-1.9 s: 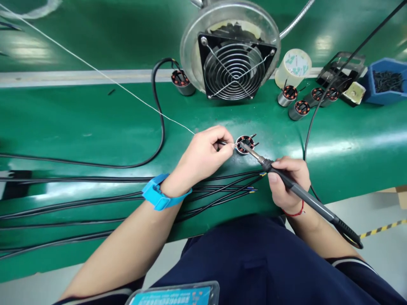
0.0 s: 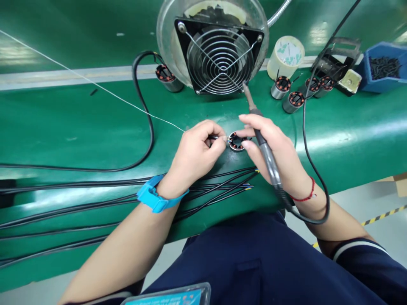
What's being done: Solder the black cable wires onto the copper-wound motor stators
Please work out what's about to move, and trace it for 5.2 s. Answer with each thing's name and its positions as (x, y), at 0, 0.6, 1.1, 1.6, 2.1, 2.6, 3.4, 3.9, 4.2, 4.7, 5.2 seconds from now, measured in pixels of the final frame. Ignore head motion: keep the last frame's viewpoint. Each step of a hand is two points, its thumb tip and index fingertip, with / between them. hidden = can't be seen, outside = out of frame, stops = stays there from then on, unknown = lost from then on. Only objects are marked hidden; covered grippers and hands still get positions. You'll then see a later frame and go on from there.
soldering iron: (265, 148) (256, 144) (250, 143) (259, 144) (263, 140) (268, 138) (293, 154) (302, 182) (299, 183) (296, 181) (289, 158)
black cable: (83, 184) (71, 185) (67, 188) (62, 188) (70, 187) (72, 188) (92, 183) (120, 176) (128, 175) (132, 174) (126, 176)
thin silver solder wire: (148, 114) (141, 114) (139, 119) (136, 122) (145, 112) (144, 125) (155, 125) (163, 130) (167, 132) stops
left hand: (221, 138)/(223, 143) (224, 137)/(227, 141) (224, 139)/(225, 147) (224, 138)/(224, 141) (232, 142)/(230, 146) (231, 141)/(226, 146) (235, 142)/(236, 147) stops
right hand: (242, 143)/(233, 122) (239, 141)/(236, 121) (241, 142)/(228, 129) (244, 142)/(240, 121) (241, 143)/(244, 117) (249, 141)/(251, 115) (271, 145)/(271, 122) (277, 173)/(273, 164) (274, 173)/(269, 167) (274, 175)/(270, 164) (265, 146)/(260, 129)

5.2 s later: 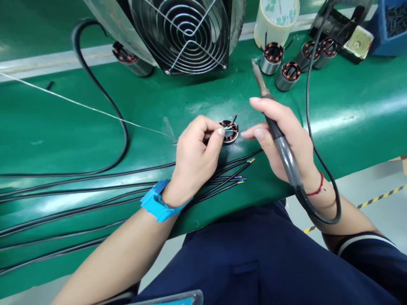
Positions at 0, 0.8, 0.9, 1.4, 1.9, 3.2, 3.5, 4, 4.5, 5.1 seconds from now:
soldering iron: (281, 144) (244, 135) (245, 133) (254, 125) (261, 119) (291, 169) (291, 167) (281, 138) (262, 125) (255, 134)
copper-wound motor stator: (229, 131) (227, 132) (227, 131) (228, 132) (229, 131) (227, 137) (227, 137) (227, 137) (227, 137) (228, 144)
black cable: (79, 181) (52, 184) (47, 185) (48, 185) (54, 193) (76, 178) (75, 179) (71, 179) (52, 194) (31, 198)
thin silver solder wire: (130, 123) (119, 115) (117, 114) (116, 95) (118, 101) (127, 118) (126, 119) (124, 117) (107, 110) (108, 112)
right hand: (251, 132)/(242, 109) (234, 131)/(217, 110) (234, 130)/(217, 109) (232, 123)/(222, 97) (237, 120)/(236, 86) (262, 157)/(253, 153) (261, 156)/(252, 151) (254, 135)/(256, 97) (233, 132)/(231, 101) (232, 144)/(226, 127)

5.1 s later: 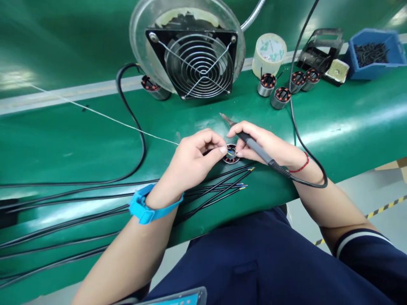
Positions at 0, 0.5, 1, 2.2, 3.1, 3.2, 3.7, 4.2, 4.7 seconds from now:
soldering iron: (253, 145) (252, 145) (253, 144) (254, 145) (246, 155) (250, 147) (250, 152) (250, 147) (242, 148)
copper-wound motor stator: (231, 154) (231, 156) (234, 154) (234, 155) (230, 163) (232, 157) (230, 163) (236, 158) (230, 143)
black cable: (83, 197) (80, 196) (76, 195) (74, 203) (81, 201) (80, 201) (76, 200) (79, 199) (73, 203)
thin silver solder wire: (140, 131) (143, 132) (141, 136) (139, 132) (141, 128) (140, 128) (139, 127) (142, 128) (135, 111)
left hand: (226, 148)/(224, 152) (227, 148)/(224, 151) (223, 145)/(222, 152) (226, 150)/(225, 154) (223, 154)/(222, 159) (221, 152)/(222, 155) (222, 153)/(221, 159) (223, 151)/(221, 156) (213, 142)/(218, 146)
right hand: (234, 154)/(229, 140) (232, 156)/(227, 135) (236, 148)/(224, 130) (237, 149)/(229, 124) (229, 156)/(221, 146) (233, 147)/(227, 135) (228, 155)/(223, 138) (231, 150)/(223, 129) (231, 147)/(219, 133)

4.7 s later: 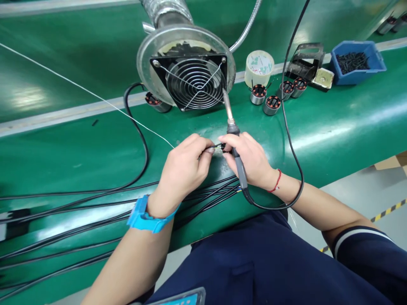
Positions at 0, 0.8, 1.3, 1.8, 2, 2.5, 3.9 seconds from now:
soldering iron: (237, 152) (234, 156) (235, 155) (241, 151) (244, 152) (251, 155) (262, 140)
copper-wound motor stator: (226, 148) (221, 157) (223, 155) (225, 153) (228, 152) (228, 154) (199, 142)
black cable: (86, 206) (86, 207) (85, 207) (85, 206) (90, 204) (93, 198) (36, 215)
thin silver solder wire: (140, 124) (136, 144) (136, 144) (136, 141) (139, 142) (138, 133) (73, 73)
left hand: (210, 148)/(215, 151) (214, 148)/(215, 153) (214, 147)/(216, 152) (213, 148)/(216, 152) (215, 150)/(216, 153) (215, 155)/(218, 158) (191, 133)/(196, 139)
right hand: (227, 152)/(215, 139) (224, 156)/(212, 149) (225, 155)/(212, 149) (230, 151)/(219, 138) (232, 149)/(223, 143) (236, 155)/(225, 154) (245, 143)/(242, 125)

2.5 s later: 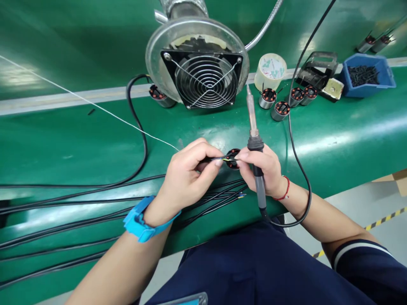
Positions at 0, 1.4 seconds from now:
soldering iron: (258, 163) (270, 148)
copper-wound motor stator: (233, 159) (203, 143)
black cable: (83, 202) (12, 216)
thin silver solder wire: (140, 130) (73, 59)
left hand: (220, 159)/(223, 163) (196, 134)/(200, 139)
right hand: (242, 161)/(232, 160) (251, 148)/(251, 130)

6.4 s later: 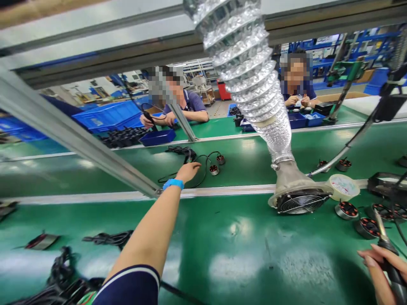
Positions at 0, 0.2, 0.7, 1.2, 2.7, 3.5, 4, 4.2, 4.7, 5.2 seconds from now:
black cable: (205, 172) (200, 160) (193, 199) (193, 199) (193, 199) (193, 199) hidden hidden hidden hidden
black cable: (211, 154) (204, 161) (204, 161) (204, 161) (204, 161) (204, 161) hidden hidden hidden hidden
copper-wound motor stator: (323, 167) (323, 167) (323, 167) (323, 167) hidden (268, 171) (263, 166) (264, 167) (258, 166) (257, 186)
copper-wound motor stator: (343, 165) (343, 165) (343, 165) (343, 165) (343, 165) (300, 168) (281, 170) (275, 170) (268, 168) (265, 186)
left hand: (202, 169)/(199, 166) (208, 177)/(206, 176) (264, 242)/(262, 241) (341, 302)/(330, 264) (241, 256)/(244, 237) (279, 181)/(277, 172) (275, 171)/(271, 166) (279, 173)/(275, 167) (271, 170)/(268, 165) (256, 183)/(251, 183)

